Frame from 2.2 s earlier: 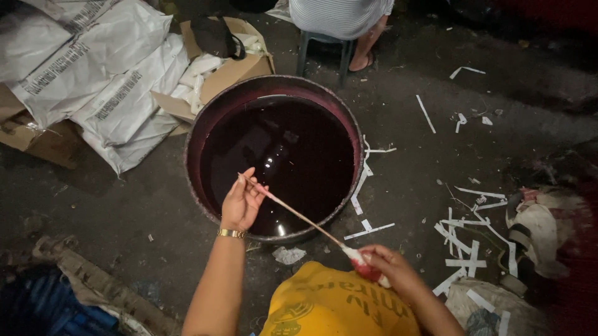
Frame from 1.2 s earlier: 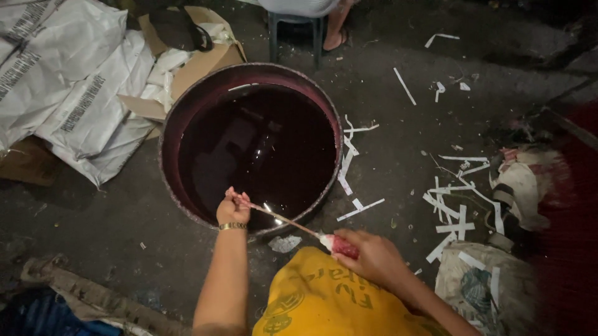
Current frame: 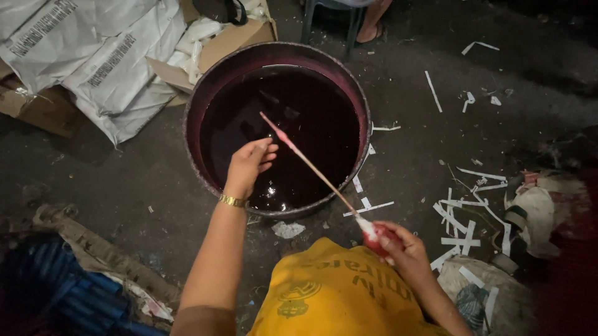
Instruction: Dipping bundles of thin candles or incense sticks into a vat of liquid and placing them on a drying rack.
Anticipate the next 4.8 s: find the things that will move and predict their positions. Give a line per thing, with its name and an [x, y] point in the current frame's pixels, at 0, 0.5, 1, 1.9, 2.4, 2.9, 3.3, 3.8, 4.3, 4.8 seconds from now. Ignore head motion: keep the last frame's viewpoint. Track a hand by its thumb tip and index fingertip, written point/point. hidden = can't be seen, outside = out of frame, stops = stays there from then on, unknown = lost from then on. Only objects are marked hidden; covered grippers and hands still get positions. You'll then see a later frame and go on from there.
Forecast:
thin stick with red and white wax handle: [327, 183] [322, 183] [314, 184] [314, 183] [316, 184] [318, 184] [318, 184] [327, 184] [319, 183] [317, 182]

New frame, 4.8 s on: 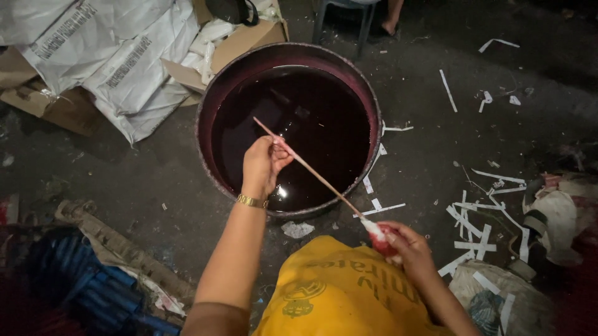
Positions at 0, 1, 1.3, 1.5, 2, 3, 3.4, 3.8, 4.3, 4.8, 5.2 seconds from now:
thin stick with red and white wax handle: [325, 182] [335, 183] [336, 188] [329, 205] [330, 203] [329, 208] [329, 208] [333, 194] [328, 190] [326, 175] [322, 179]
left hand: [272, 139]/[282, 142] [287, 141]/[280, 133] [283, 147]/[286, 138] [282, 161]/[286, 156] [284, 170]/[288, 160] [280, 175]/[275, 174] [281, 174]/[278, 174] [273, 172]/[270, 171] [276, 147]/[285, 141] [259, 130]/[272, 130] [243, 114]/[266, 131]
right hand: [386, 237]/[378, 229] [397, 228]/[381, 231] [396, 228]/[382, 234] [387, 230]/[378, 242] [389, 229]/[379, 241] [387, 231]/[377, 239] [388, 231]/[378, 238] [394, 228]/[383, 235] [386, 228]/[378, 229] [381, 230]/[391, 206] [378, 244]/[379, 224]

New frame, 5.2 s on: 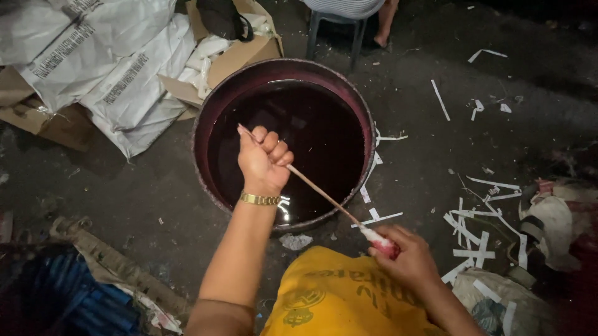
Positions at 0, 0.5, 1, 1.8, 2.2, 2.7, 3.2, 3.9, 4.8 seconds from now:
thin stick with red and white wax handle: [316, 188] [322, 185] [344, 196] [351, 193] [357, 195] [359, 196] [362, 197] [343, 196] [320, 201]
left hand: [237, 126]/[259, 142] [215, 99]/[235, 109] [269, 208]/[270, 207] [314, 148]/[326, 141] [324, 152]/[336, 147] [333, 154]/[337, 152] [339, 159]/[342, 153] [320, 160]/[310, 150] [287, 168]/[295, 166]
right hand: [373, 252]/[374, 232] [381, 245]/[371, 237] [395, 258]/[393, 248] [395, 249]/[381, 250] [408, 252]/[389, 260] [411, 252]/[390, 261] [415, 256]/[394, 264] [394, 239]/[377, 252] [354, 245]/[356, 236]

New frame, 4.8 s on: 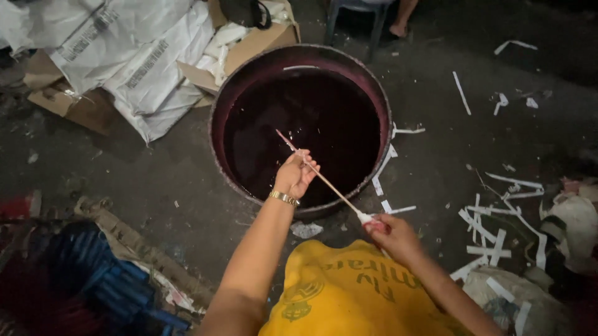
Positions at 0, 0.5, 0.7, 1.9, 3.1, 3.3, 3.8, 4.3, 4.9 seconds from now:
thin stick with red and white wax handle: [332, 187] [337, 185] [342, 187] [346, 185] [345, 178] [345, 176] stops
left hand: [300, 153]/[308, 151] [306, 156]/[315, 151] [312, 156]/[320, 147] [317, 152]/[325, 145] [309, 149]/[317, 141] [310, 147]/[317, 141] [313, 146]/[316, 136] [313, 146]/[316, 136] [294, 138]/[303, 131]
right hand: [364, 231]/[367, 223] [374, 229]/[372, 221] [384, 221]/[369, 227] [387, 221]/[374, 233] [378, 234]/[387, 214] [380, 231]/[391, 213] [382, 226]/[398, 217] [384, 225]/[398, 212] [399, 227]/[400, 205]

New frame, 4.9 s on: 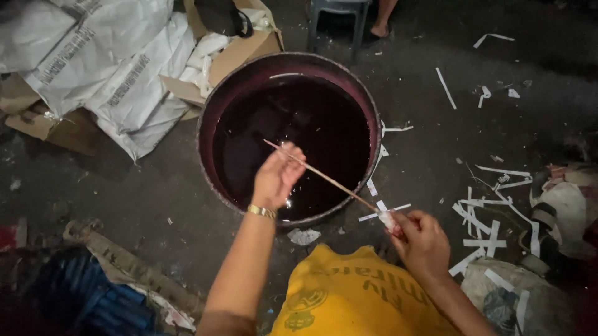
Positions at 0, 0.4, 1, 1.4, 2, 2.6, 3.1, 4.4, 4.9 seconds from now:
thin stick with red and white wax handle: [335, 183] [332, 183] [329, 196] [329, 202] [333, 199] [334, 199] [328, 202] [346, 197] [356, 165]
left hand: [282, 151]/[291, 143] [272, 149]/[276, 141] [271, 149]/[274, 140] [266, 148]/[273, 142] [284, 153]/[287, 150] [288, 155]/[289, 146] [267, 154]/[277, 149] [263, 178]/[261, 173] [308, 225]/[294, 206]
right hand: [394, 233]/[393, 212] [388, 234]/[390, 214] [374, 260]/[373, 235] [372, 261]/[371, 236] [379, 262]/[377, 242] [380, 264]/[376, 242] [374, 259]/[373, 239] [388, 263]/[393, 236] [400, 226]/[402, 201]

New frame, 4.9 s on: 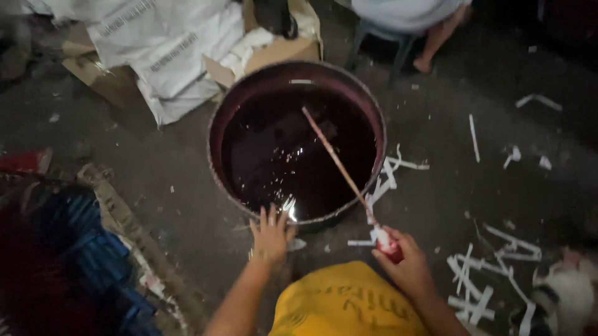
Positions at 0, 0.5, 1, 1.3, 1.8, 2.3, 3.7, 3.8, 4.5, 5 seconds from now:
thin stick with red and white wax handle: [349, 181] [336, 202] [305, 227] [234, 239] outside outside outside outside outside outside
left hand: [291, 226]/[284, 205] [312, 322]/[307, 305] [313, 303]/[311, 301] [240, 313]/[234, 325] outside/[127, 321] outside outside outside outside outside
right hand: [375, 251]/[384, 228] [367, 257]/[371, 234] [345, 268]/[342, 246] [276, 273]/[272, 254] [182, 304]/[163, 298] [187, 264]/[182, 262] [97, 248]/[102, 244] [105, 248]/[108, 248] [86, 248]/[94, 246] outside

